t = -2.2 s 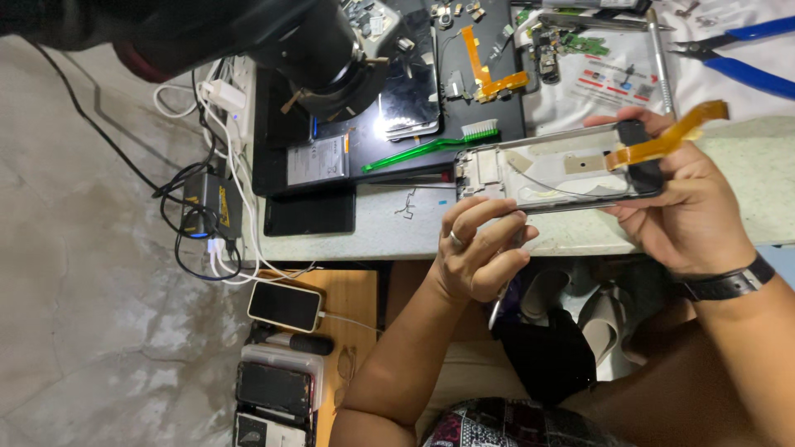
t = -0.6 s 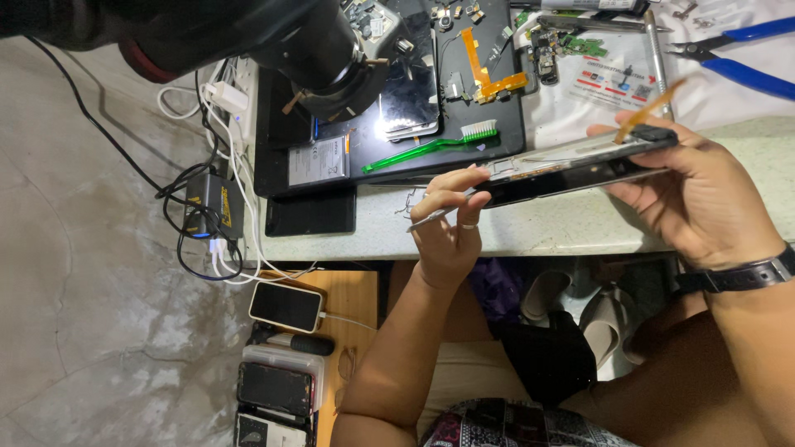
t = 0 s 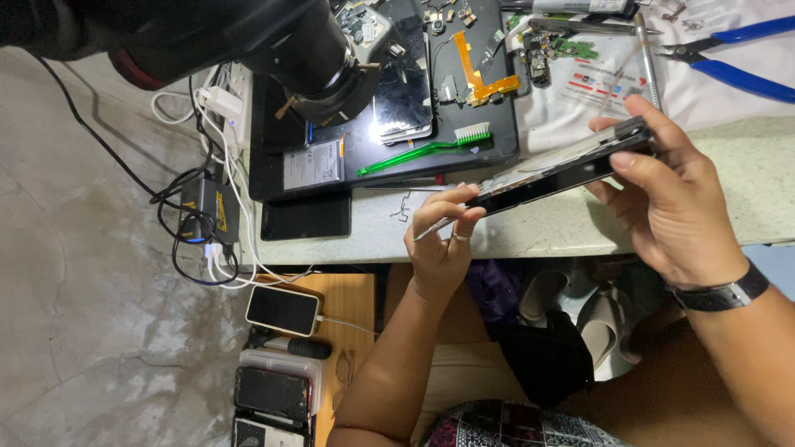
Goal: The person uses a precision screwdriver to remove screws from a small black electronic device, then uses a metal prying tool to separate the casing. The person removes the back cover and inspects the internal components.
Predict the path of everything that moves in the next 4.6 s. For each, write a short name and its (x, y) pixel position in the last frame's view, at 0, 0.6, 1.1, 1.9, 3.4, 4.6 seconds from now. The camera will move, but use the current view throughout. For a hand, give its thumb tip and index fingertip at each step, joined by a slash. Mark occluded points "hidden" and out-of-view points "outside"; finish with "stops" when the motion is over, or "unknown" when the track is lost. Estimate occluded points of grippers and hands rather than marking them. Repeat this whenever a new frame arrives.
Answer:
phone mid-frame chassis: (556, 163) (563, 160) (535, 175) (532, 168) (532, 164) (526, 162)
phone display panel with orange flex cable: (559, 190) (565, 182) (538, 187) (538, 183) stops
thin metal prying tool: (443, 222) (525, 195) (525, 223) (543, 218) (548, 210) (544, 208)
left hand: (487, 209)/(463, 203) (507, 199)/(523, 178) (518, 187)/(514, 186) (508, 188)/(510, 179) (506, 191)/(508, 192) (507, 194)/(507, 194)
right hand: (623, 158)/(635, 100) (607, 157)/(654, 116) (599, 169)/(624, 153) (611, 153)/(612, 165) (654, 162)/(651, 164) (560, 161)/(540, 165)

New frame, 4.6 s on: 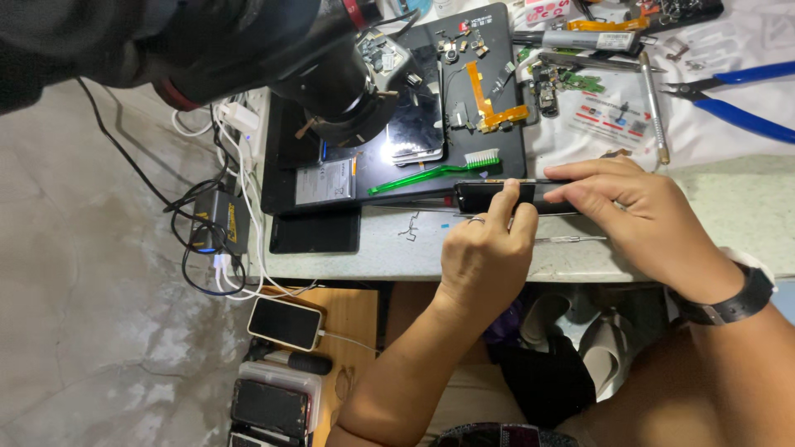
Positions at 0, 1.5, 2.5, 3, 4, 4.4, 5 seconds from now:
phone display panel with orange flex cable: (542, 211) (529, 231) (525, 243) (519, 238) stops
thin metal prying tool: (553, 240) (398, 213) (440, 231) (516, 270) (597, 192) (587, 188) (579, 194)
left hand: (517, 224)/(517, 224) (401, 213)/(420, 211) (445, 216)/(456, 231) (544, 270)/(535, 252) (605, 226)/(611, 214) (601, 225)/(605, 214) (592, 229)/(599, 217)
right hand: (571, 196)/(550, 197) (565, 239)/(557, 197) (599, 223)/(558, 200) (621, 213)/(559, 194) (621, 203)/(583, 193) (610, 200)/(581, 182) (615, 196)/(592, 183)

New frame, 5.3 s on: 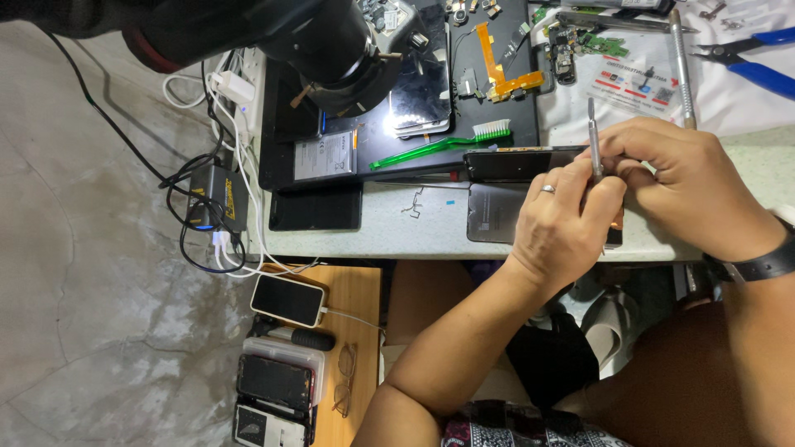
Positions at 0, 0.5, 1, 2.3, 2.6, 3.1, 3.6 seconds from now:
phone mid-frame chassis: (544, 163) (546, 163) (558, 165) (542, 148) (540, 146) (527, 134) (525, 132)
phone display panel with orange flex cable: (509, 214) (509, 214) (509, 214) (551, 204) (554, 204) (551, 208) (582, 224)
thin metal prying tool: (596, 158) (576, 183) (505, 182) (451, 159) (451, 163) (440, 155) (439, 153)
left hand: (617, 197)/(614, 185) (588, 214)/(590, 214) (515, 211)/(520, 204) (485, 162)/(459, 166) (483, 161)/(458, 167) (471, 156)/(450, 162) (470, 153)/(447, 159)
right hand: (626, 169)/(604, 153) (619, 166)/(592, 151) (608, 167)/(613, 125) (613, 165)/(615, 147) (614, 155)/(610, 155) (607, 160)/(601, 156) (630, 156)/(621, 151)

